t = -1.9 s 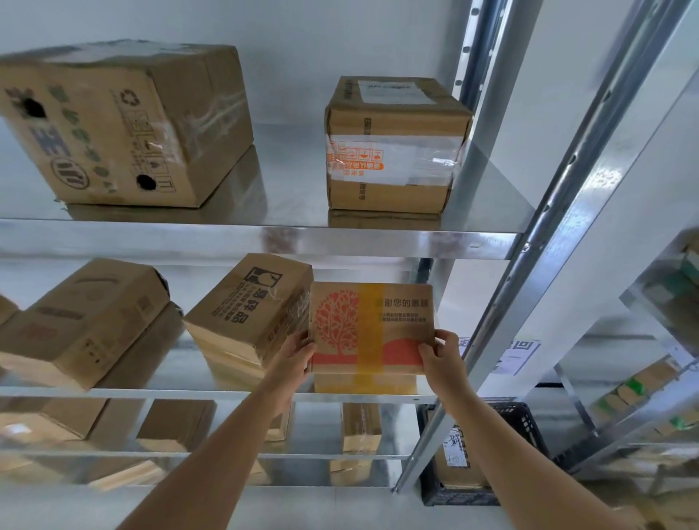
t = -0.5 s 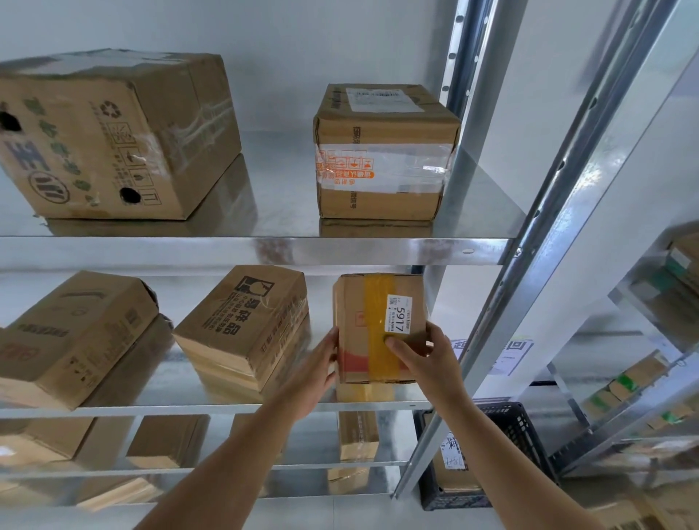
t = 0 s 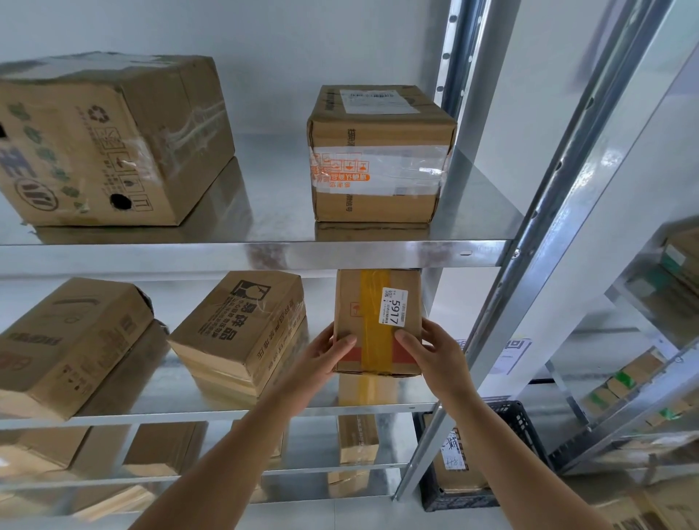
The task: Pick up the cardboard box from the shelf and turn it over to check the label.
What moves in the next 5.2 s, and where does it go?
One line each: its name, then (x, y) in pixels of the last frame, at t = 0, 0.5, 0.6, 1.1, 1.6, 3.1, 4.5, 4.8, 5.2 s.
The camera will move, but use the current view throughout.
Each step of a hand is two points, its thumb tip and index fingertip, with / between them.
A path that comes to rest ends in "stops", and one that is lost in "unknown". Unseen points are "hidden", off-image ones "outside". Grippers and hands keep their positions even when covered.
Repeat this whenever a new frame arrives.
cardboard box with red print and yellow tape: (378, 322) (364, 323) (355, 326) (357, 332) (364, 343) (370, 340) (365, 352) (369, 355) (368, 328)
left hand: (356, 341)/(357, 323) (336, 336)/(340, 327) (322, 339)/(325, 328) (290, 348)/(299, 341) (299, 347)/(311, 329) (319, 358)/(314, 309) (342, 366)/(337, 347) (332, 354)/(341, 346) (329, 370)/(332, 341)
right hand: (401, 328)/(408, 309) (412, 327)/(397, 321) (403, 334)/(390, 323) (376, 350)/(405, 325) (393, 356)/(409, 341) (411, 356)/(431, 347) (397, 363)/(395, 343) (405, 361)/(395, 348) (403, 361)/(397, 331)

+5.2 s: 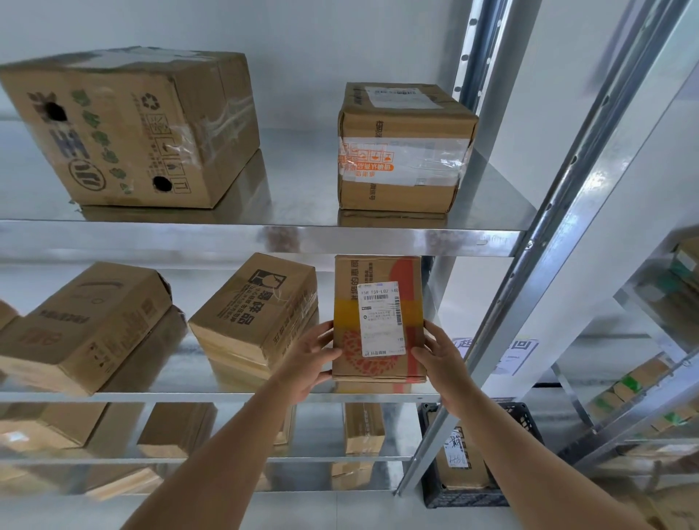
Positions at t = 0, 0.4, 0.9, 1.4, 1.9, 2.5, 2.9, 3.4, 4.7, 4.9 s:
cardboard box with red print and yellow tape: (379, 319) (381, 320) (389, 328) (392, 323) (390, 325) (403, 328) stops
cardboard box with black fragile symbol and 7786 label: (256, 310) (256, 310) (256, 310) (256, 310) (256, 310) (256, 310) (256, 310) (249, 316) (236, 325) (240, 320)
left hand: (342, 356)/(346, 329) (345, 354)/(347, 328) (358, 334)/(364, 323) (364, 331)/(372, 322) (363, 329)/(365, 322) (261, 301)/(245, 273) (205, 305)/(203, 281) (199, 320)/(211, 316) (188, 356)/(196, 335) (187, 367)/(194, 339)
right hand: (414, 350)/(409, 321) (416, 352)/(414, 324) (426, 331)/(424, 321) (426, 326)/(415, 314) (422, 324)/(412, 312) (318, 316)/(340, 283) (238, 314)/(271, 283) (262, 326)/(272, 321) (266, 344)/(266, 341) (272, 345)/(268, 344)

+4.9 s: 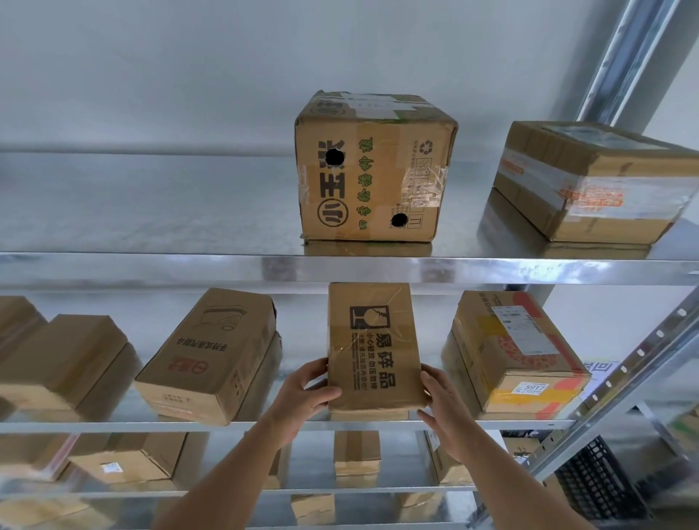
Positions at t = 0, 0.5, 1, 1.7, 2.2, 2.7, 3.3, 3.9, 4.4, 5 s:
cardboard box with black fragile symbol and 7786 label: (375, 346) (374, 351) (379, 352) (368, 356) (367, 356) (382, 361) (382, 359) (377, 357) (377, 348) (373, 350)
left hand: (340, 396)/(336, 366) (335, 403)/(335, 372) (340, 393)/(345, 358) (348, 367)/(347, 354) (346, 370)/(343, 354) (351, 388)/(350, 372) (354, 366)/(350, 353) (346, 368)/(347, 354) (344, 360)/(346, 350) (340, 361)/(351, 350)
right hand: (424, 372)/(413, 371) (426, 380)/(414, 380) (401, 395)/(415, 374) (384, 393)/(391, 360) (383, 386)/(388, 361) (395, 374)/(438, 349) (412, 384)/(419, 365) (408, 380)/(415, 364) (407, 367)/(415, 358) (406, 354)/(409, 351)

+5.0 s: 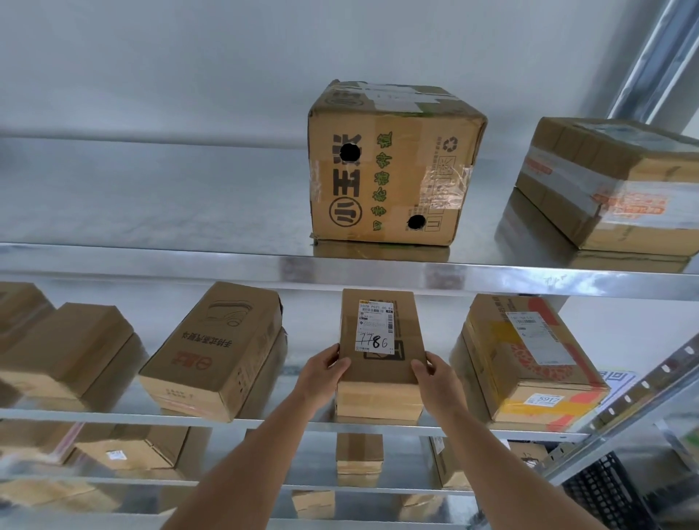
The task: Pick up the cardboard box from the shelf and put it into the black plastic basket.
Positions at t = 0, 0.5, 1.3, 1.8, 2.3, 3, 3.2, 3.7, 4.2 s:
cardboard box with steam iron drawing: (214, 350) (214, 350) (214, 350) (214, 350) (204, 354) (202, 346) (200, 349) (198, 353) (203, 355)
left hand: (347, 362)/(358, 352) (347, 346)/(326, 322) (187, 332)/(178, 299) (169, 350)/(163, 330) (159, 366)/(162, 369) (151, 383)/(160, 364) (143, 397)/(153, 373) (143, 401)/(151, 376) (151, 392)/(169, 370)
right hand: (414, 358)/(417, 354) (415, 354)/(428, 340) (242, 345)/(275, 310) (212, 354)/(242, 324) (222, 370)/(224, 368) (214, 391)/(235, 376) (211, 401)/(234, 381) (216, 389)/(230, 384) (177, 394)/(223, 380)

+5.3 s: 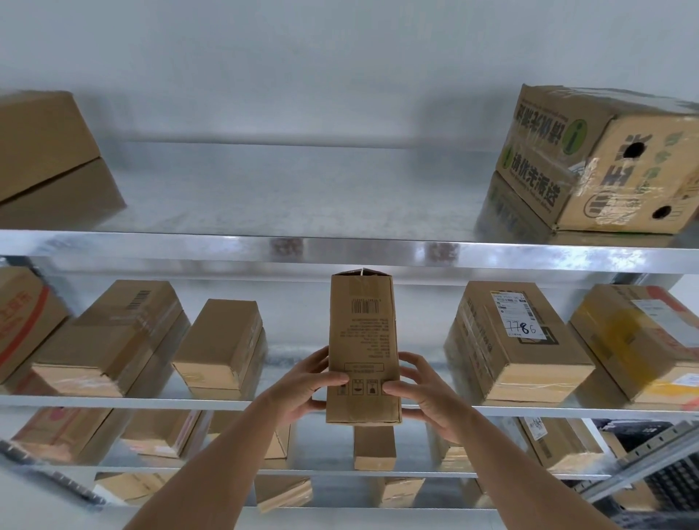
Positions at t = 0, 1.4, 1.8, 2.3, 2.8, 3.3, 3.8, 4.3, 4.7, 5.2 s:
cardboard box with steam iron drawing: (364, 348) (367, 350) (367, 350) (367, 350) (364, 349) (364, 347) (365, 348) (382, 395) (422, 478) outside
left hand: (354, 384)/(349, 350) (337, 391)/(336, 358) (337, 393)/(336, 359) (337, 389)/(335, 357) (334, 364)/(338, 346) (327, 363)/(335, 347) (327, 352)/(337, 351) (348, 410)/(361, 403) (385, 523)/(402, 502) outside
right hand: (376, 383)/(390, 357) (385, 386)/(400, 358) (386, 386)/(401, 358) (385, 383)/(400, 357) (389, 362)/(388, 348) (389, 360)/(387, 347) (390, 362)/(387, 349) (426, 413)/(418, 398) (485, 513)/(468, 491) outside

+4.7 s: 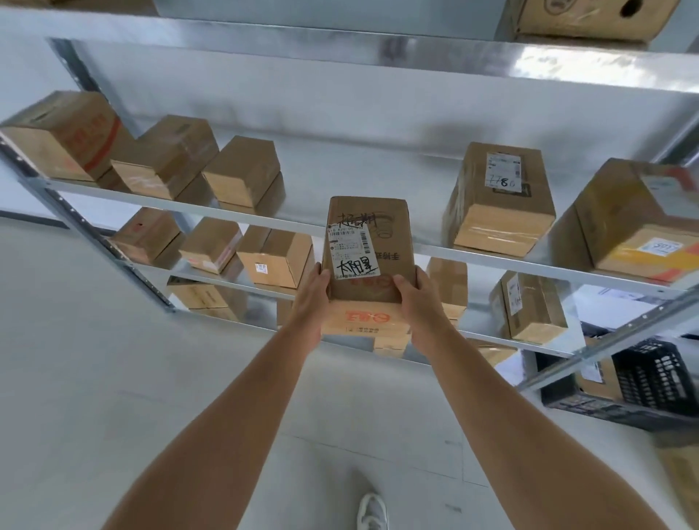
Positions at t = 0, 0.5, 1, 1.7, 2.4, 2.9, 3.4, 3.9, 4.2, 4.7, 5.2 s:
cardboard box with steam iron drawing: (368, 266) (380, 371) (542, 449) outside outside outside outside (674, 374) (665, 376) (643, 380) (639, 383)
left hand: (326, 270)/(342, 264) (328, 378)/(335, 357) (482, 466)/(477, 430) outside outside outside (688, 375)/(670, 366) (656, 375)/(642, 368) (649, 384)/(635, 376) (629, 392)/(619, 383) (633, 394)/(615, 384)
right hand: (399, 277)/(393, 267) (418, 401)/(417, 376) (598, 505)/(592, 463) outside outside outside outside (694, 389)/(693, 381) (688, 393)/(687, 384) (667, 399)/(669, 389) (663, 405)/(663, 385)

